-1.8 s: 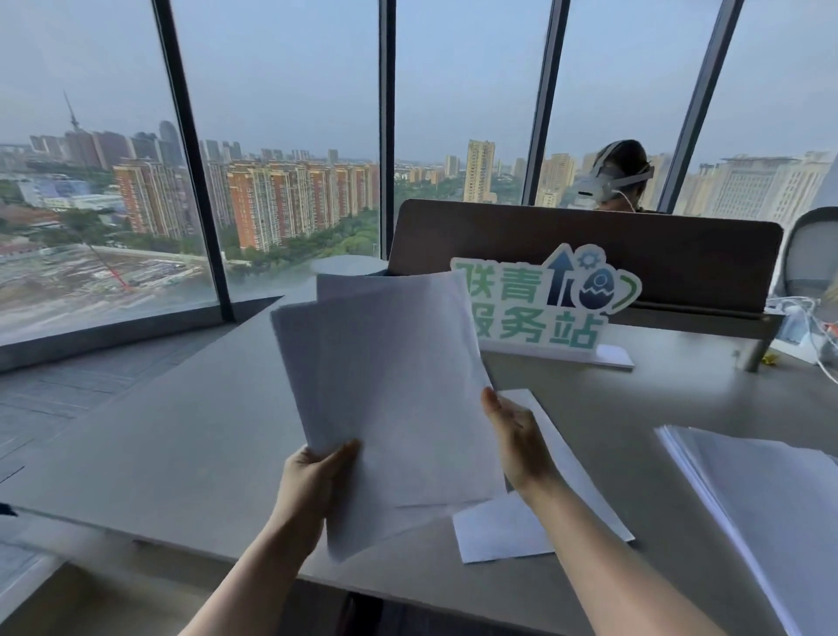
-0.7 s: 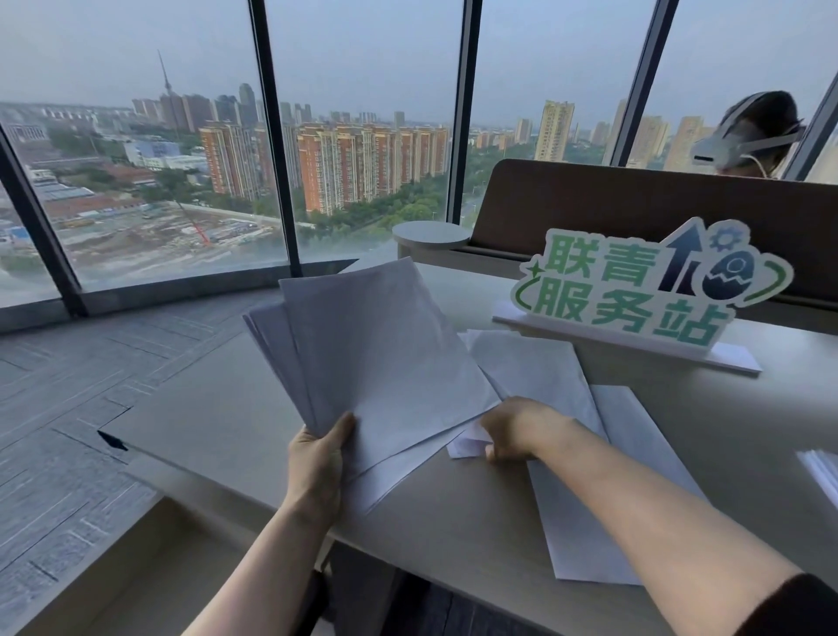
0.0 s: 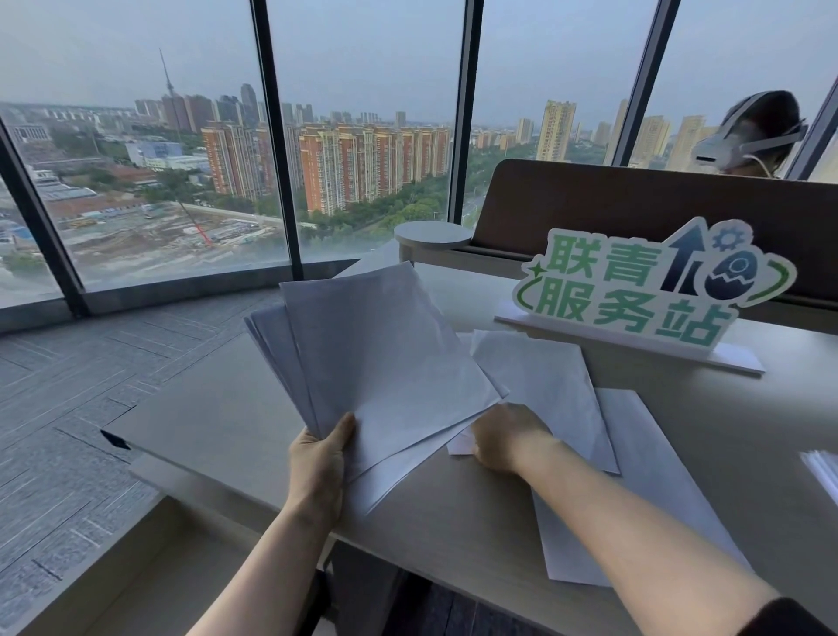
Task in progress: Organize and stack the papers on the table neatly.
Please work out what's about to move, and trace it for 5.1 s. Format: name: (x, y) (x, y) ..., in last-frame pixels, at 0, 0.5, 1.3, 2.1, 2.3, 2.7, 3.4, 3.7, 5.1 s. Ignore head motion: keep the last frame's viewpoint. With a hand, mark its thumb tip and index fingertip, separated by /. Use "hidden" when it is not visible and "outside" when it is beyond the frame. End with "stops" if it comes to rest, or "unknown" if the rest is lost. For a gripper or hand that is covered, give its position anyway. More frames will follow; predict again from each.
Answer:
bunch of white papers: (369, 376) (367, 376) (360, 376) (338, 410) (337, 412) (340, 414) (348, 407) (352, 405) (443, 412)
white paper sheet: (540, 391) (535, 392) (525, 351) (423, 412) (424, 415) (409, 418) (405, 409) (407, 408) hidden
white paper sheet: (626, 485) (626, 485) (626, 485) (626, 485) (626, 485) (626, 485) (612, 491) (621, 486) (498, 476)
left hand: (355, 417)/(354, 410) (354, 417)/(352, 410) (349, 416)/(345, 412) (321, 416)/(342, 424) (334, 403)/(347, 425) (347, 467)/(350, 447) (344, 458)/(336, 435) (344, 458)/(337, 432) (415, 428)/(429, 434)
right hand: (481, 432)/(482, 425) (459, 443)/(485, 426) (541, 386)/(541, 401) (417, 467)/(390, 453) (399, 481)/(374, 458) (380, 502)/(380, 448) (517, 495)/(543, 446) (534, 492)/(548, 453) (462, 410)/(471, 421)

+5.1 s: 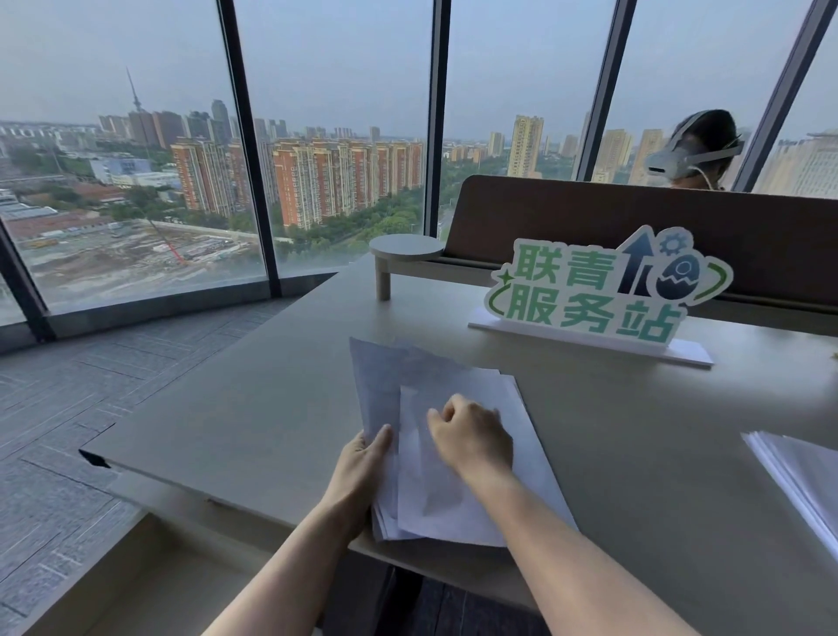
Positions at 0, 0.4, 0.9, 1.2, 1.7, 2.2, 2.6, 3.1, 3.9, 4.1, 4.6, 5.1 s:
bunch of white papers: (419, 413) (455, 451) (460, 421) (500, 336) (525, 383) (680, 414) outside outside outside outside (816, 547) (750, 522)
thick stack of white paper: (803, 479) (803, 479) (803, 479) (803, 479) (803, 479) (803, 479) (803, 479) outside outside outside outside (787, 541)
left hand: (393, 429)/(406, 434) (431, 457)/(421, 433) (423, 457)/(420, 432) (460, 397)/(456, 389) (486, 427)/(482, 430) (629, 453)/(630, 448) (804, 530)/(800, 530) outside outside (815, 547)/(787, 500) (722, 518)/(702, 474) (665, 504)/(648, 461)
right hand: (437, 410)/(446, 420) (506, 442)/(515, 417) (529, 415)/(552, 396) (591, 371)/(585, 374) (594, 429)/(600, 423) (805, 463)/(806, 466) outside outside outside outside outside outside

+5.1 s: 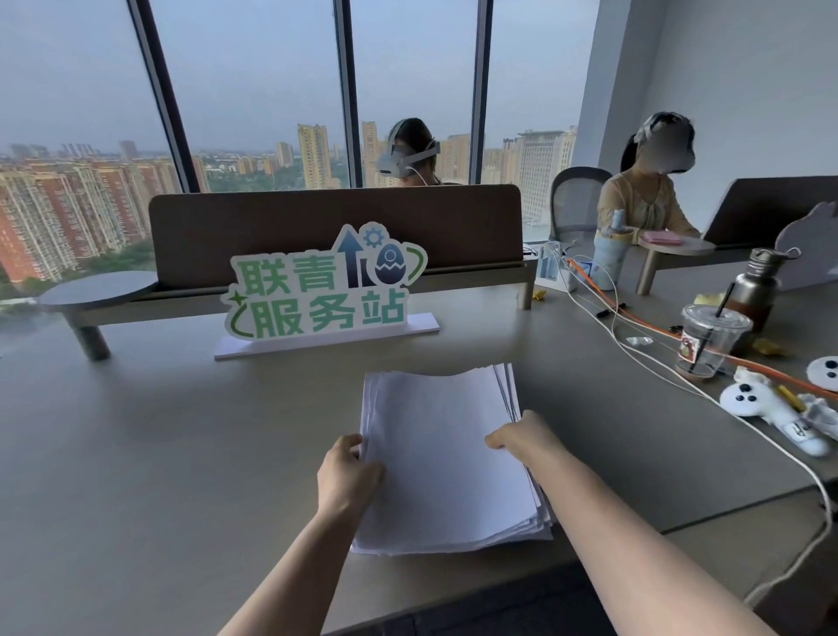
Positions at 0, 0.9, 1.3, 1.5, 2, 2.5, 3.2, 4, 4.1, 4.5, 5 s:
bunch of white papers: (443, 456) (374, 435) (337, 361) (325, 371) (322, 373) (323, 385) (320, 372) (287, 447) (286, 446) (286, 451) (287, 408)
thick stack of white paper: (450, 464) (365, 445) hidden hidden hidden hidden hidden hidden hidden hidden hidden
left hand: (377, 475)/(367, 440) (325, 477)/(310, 477) (292, 405)/(278, 395) (284, 407)/(267, 396) (287, 417)/(267, 409) (282, 406)/(267, 401) (245, 421)/(235, 413) (241, 402)/(231, 378) (223, 404)/(203, 380) (169, 420)/(119, 354) (195, 439)/(178, 430)
right hand: (494, 440)/(523, 422) (423, 420)/(420, 396) (404, 370)/(406, 335) (392, 382)/(394, 343) (390, 386)/(394, 359) (388, 385)/(388, 364) (371, 405)/(388, 375) (392, 424)/(392, 403) (391, 421)/(390, 403) (391, 419)/(389, 402) (385, 386)/(388, 378)

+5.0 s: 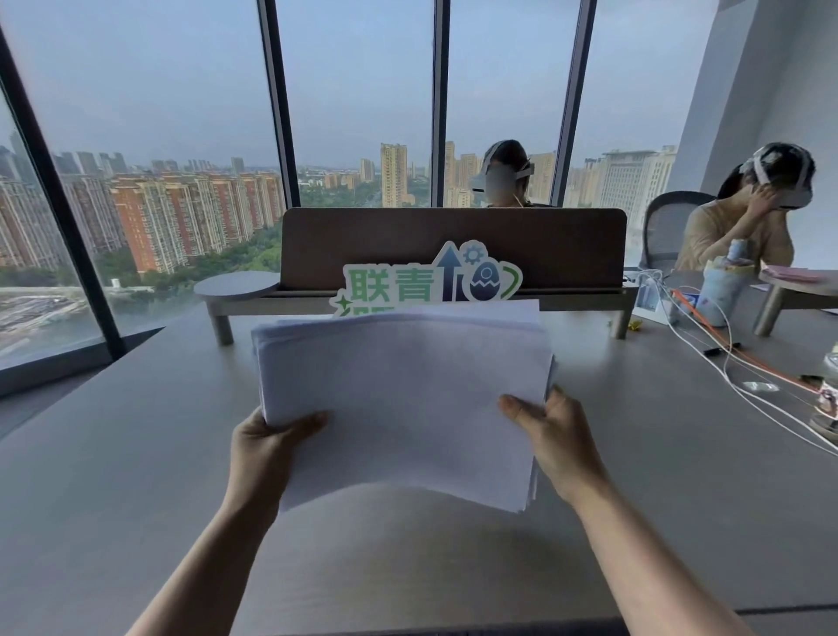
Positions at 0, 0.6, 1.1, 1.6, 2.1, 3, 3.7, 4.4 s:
bunch of white papers: (406, 407) (406, 430) (403, 431) (402, 434) (395, 441) (409, 425) (406, 434) (406, 434)
left hand: (327, 423)/(315, 413) (329, 455)/(320, 434) (333, 458)/(321, 434) (331, 457)/(316, 429) (330, 452)/(319, 434) (328, 440)/(319, 431) (324, 400)/(285, 342) (325, 397)/(315, 358)
right hand: (498, 399)/(500, 391) (494, 451)/(495, 430) (512, 416)/(518, 394) (528, 346)/(510, 355) (528, 351)/(513, 346) (490, 411)/(513, 376) (505, 382)/(506, 348) (501, 383)/(494, 347)

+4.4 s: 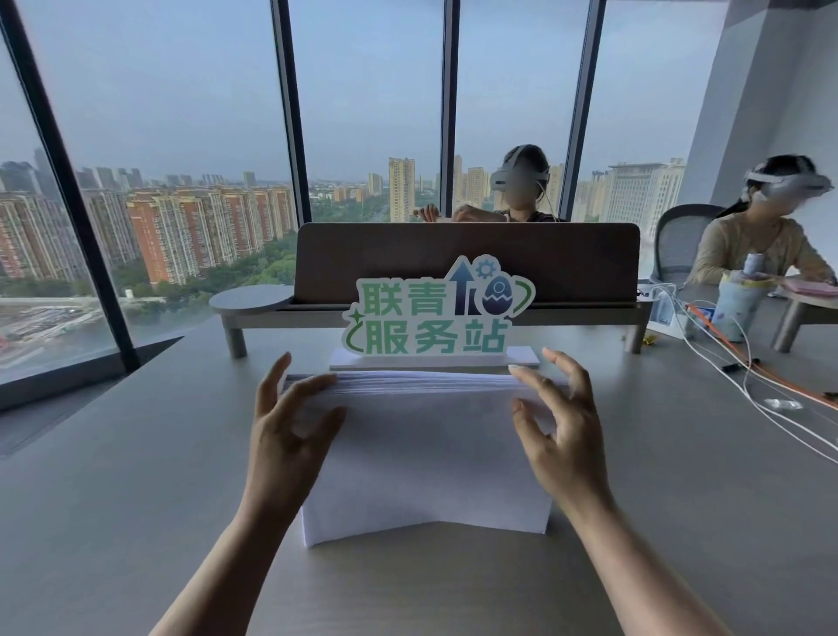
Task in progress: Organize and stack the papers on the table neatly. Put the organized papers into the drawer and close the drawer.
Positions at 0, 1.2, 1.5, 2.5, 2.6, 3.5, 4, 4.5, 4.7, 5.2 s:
bunch of white papers: (424, 452) (429, 422) (426, 451) (417, 439) (420, 441) (133, 453) outside outside outside outside
left hand: (344, 413)/(334, 374) (345, 411)/(332, 400) (361, 469)/(344, 456) (349, 496)/(342, 484) (348, 495)/(341, 482) (24, 580)/outside outside outside outside outside
right hand: (520, 401)/(512, 365) (526, 408)/(523, 399) (501, 456)/(506, 441) (494, 487)/(492, 463) (490, 485)/(491, 463) (283, 459)/(277, 431) outside outside outside outside

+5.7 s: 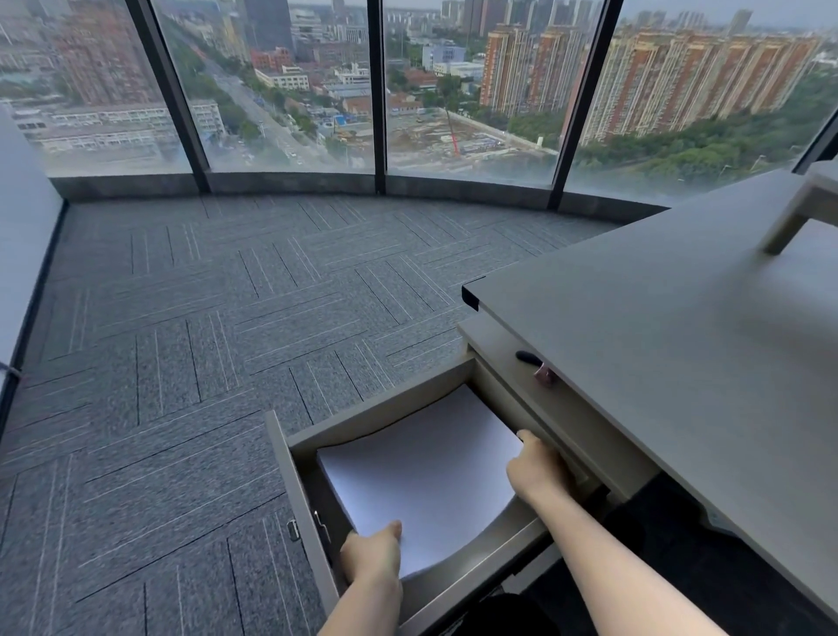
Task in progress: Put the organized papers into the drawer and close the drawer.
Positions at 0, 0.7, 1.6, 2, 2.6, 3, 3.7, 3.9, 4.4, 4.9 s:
beige cabinet drawer: (419, 496) (419, 496) (419, 496) (419, 496) (421, 486) (422, 486) (419, 485) (421, 480) (429, 469) (456, 450)
left hand: (401, 525)/(364, 543) (379, 512)/(358, 529) (394, 518)/(381, 523) (393, 510)/(389, 523) (321, 485)/(320, 457) (292, 533)/(298, 537) (311, 538)/(312, 540) (314, 536)/(315, 538) (337, 515)/(334, 504) (406, 475)/(401, 475)
right hand: (526, 464)/(520, 428) (530, 472)/(524, 474) (521, 485)/(524, 477) (510, 480)/(513, 480) (474, 514)/(467, 527) (420, 600)/(415, 598) outside/(361, 602) outside/(356, 605) (364, 625)/(382, 602) (457, 603)/(487, 595)

